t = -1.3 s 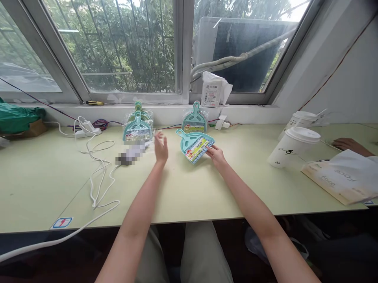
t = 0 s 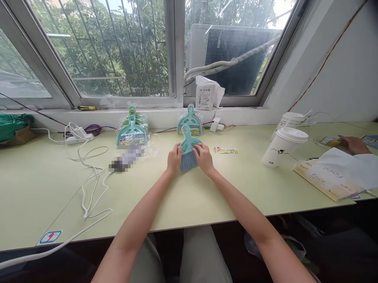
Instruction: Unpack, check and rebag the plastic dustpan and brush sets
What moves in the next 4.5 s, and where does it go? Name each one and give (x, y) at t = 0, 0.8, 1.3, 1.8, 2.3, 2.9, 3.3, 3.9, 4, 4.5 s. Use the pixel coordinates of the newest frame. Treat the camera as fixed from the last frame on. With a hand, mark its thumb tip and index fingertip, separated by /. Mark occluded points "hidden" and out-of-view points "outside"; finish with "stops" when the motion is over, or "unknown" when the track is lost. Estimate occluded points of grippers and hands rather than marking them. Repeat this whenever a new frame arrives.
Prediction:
teal plastic dustpan: (189, 153) (181, 158) (180, 158) (206, 165) (206, 161) (203, 159) (201, 159) (199, 158) (198, 156) (176, 148)
teal hand brush with blue bristles: (188, 153) (211, 160) (215, 162) (202, 168) (205, 165) (202, 160) (201, 159) (197, 161) (195, 159) (177, 148)
colorful paper label card: (226, 150) (226, 150) (226, 150) (226, 150) (226, 150) (226, 150) (226, 150) (226, 150) (226, 150) (206, 156)
left hand: (182, 149)/(183, 145) (168, 150)/(167, 153) (166, 151)/(165, 155) (192, 161)/(189, 166) (189, 161)/(190, 148) (183, 158)/(189, 150) (182, 159)/(187, 159) (188, 153)/(186, 146) (192, 155)/(192, 150) (176, 151)/(172, 148)
right hand: (195, 149)/(194, 147) (206, 152)/(210, 153) (211, 156)/(215, 156) (200, 157)/(201, 157) (198, 160)/(199, 158) (196, 159)/(196, 158) (193, 159)/(192, 157) (194, 154)/(194, 153) (197, 150)/(195, 149) (204, 153)/(204, 152)

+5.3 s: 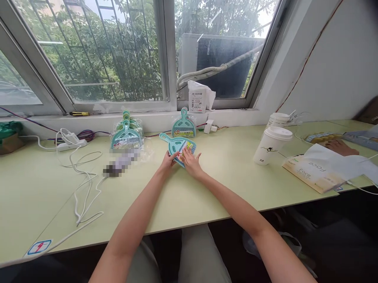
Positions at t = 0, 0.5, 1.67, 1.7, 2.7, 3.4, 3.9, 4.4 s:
teal plastic dustpan: (180, 149) (179, 148) (193, 146) (193, 147) (186, 154) (185, 149) (185, 144) (188, 143)
teal hand brush with blue bristles: (180, 149) (179, 147) (193, 146) (193, 146) (186, 154) (184, 148) (185, 144) (188, 142)
colorful paper label card: (185, 152) (185, 152) (195, 149) (195, 149) (190, 154) (186, 152) (188, 148) (191, 148)
clear plastic bag: (139, 155) (139, 155) (139, 155) (139, 155) (147, 158) (163, 142) (174, 133) (184, 140)
left hand: (179, 152)/(177, 149) (180, 156)/(176, 149) (171, 159)/(175, 156) (172, 159)/(177, 156) (160, 157)/(160, 155) (173, 149)/(172, 142) (173, 145)/(167, 141) (186, 151)/(184, 146)
right hand: (180, 154)/(180, 148) (187, 151)/(190, 146) (197, 151)/(200, 147) (197, 151)/(200, 147) (192, 156)/(193, 152) (188, 154)/(190, 151) (188, 150)/(191, 148) (190, 149)/(196, 147)

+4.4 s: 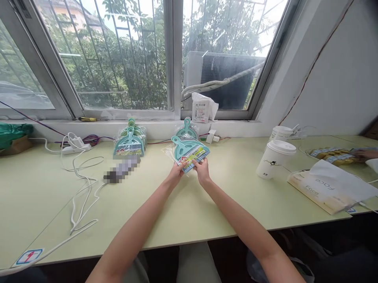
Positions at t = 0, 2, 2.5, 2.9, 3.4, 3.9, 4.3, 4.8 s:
teal plastic dustpan: (190, 153) (178, 159) (182, 157) (183, 160) (190, 153) (189, 150) (190, 146) (186, 137)
teal hand brush with blue bristles: (190, 152) (178, 158) (182, 157) (183, 158) (190, 153) (189, 150) (190, 146) (186, 136)
colorful paper label card: (193, 158) (180, 163) (184, 164) (184, 167) (190, 160) (188, 157) (189, 153) (185, 143)
clear plastic bag: (187, 149) (177, 159) (180, 158) (181, 160) (190, 155) (189, 152) (190, 147) (186, 137)
left hand: (188, 160)/(187, 155) (170, 163)/(173, 160) (176, 165)/(179, 163) (178, 166)/(179, 162) (185, 175)/(185, 163) (178, 161)/(173, 151) (178, 155)/(178, 155) (177, 143)/(174, 141)
right hand: (192, 159)/(199, 157) (194, 161)/(193, 160) (197, 157)/(195, 157) (195, 163)/(196, 158) (202, 161)/(203, 157) (199, 160)/(202, 156) (201, 155)/(201, 153) (198, 143)/(200, 137)

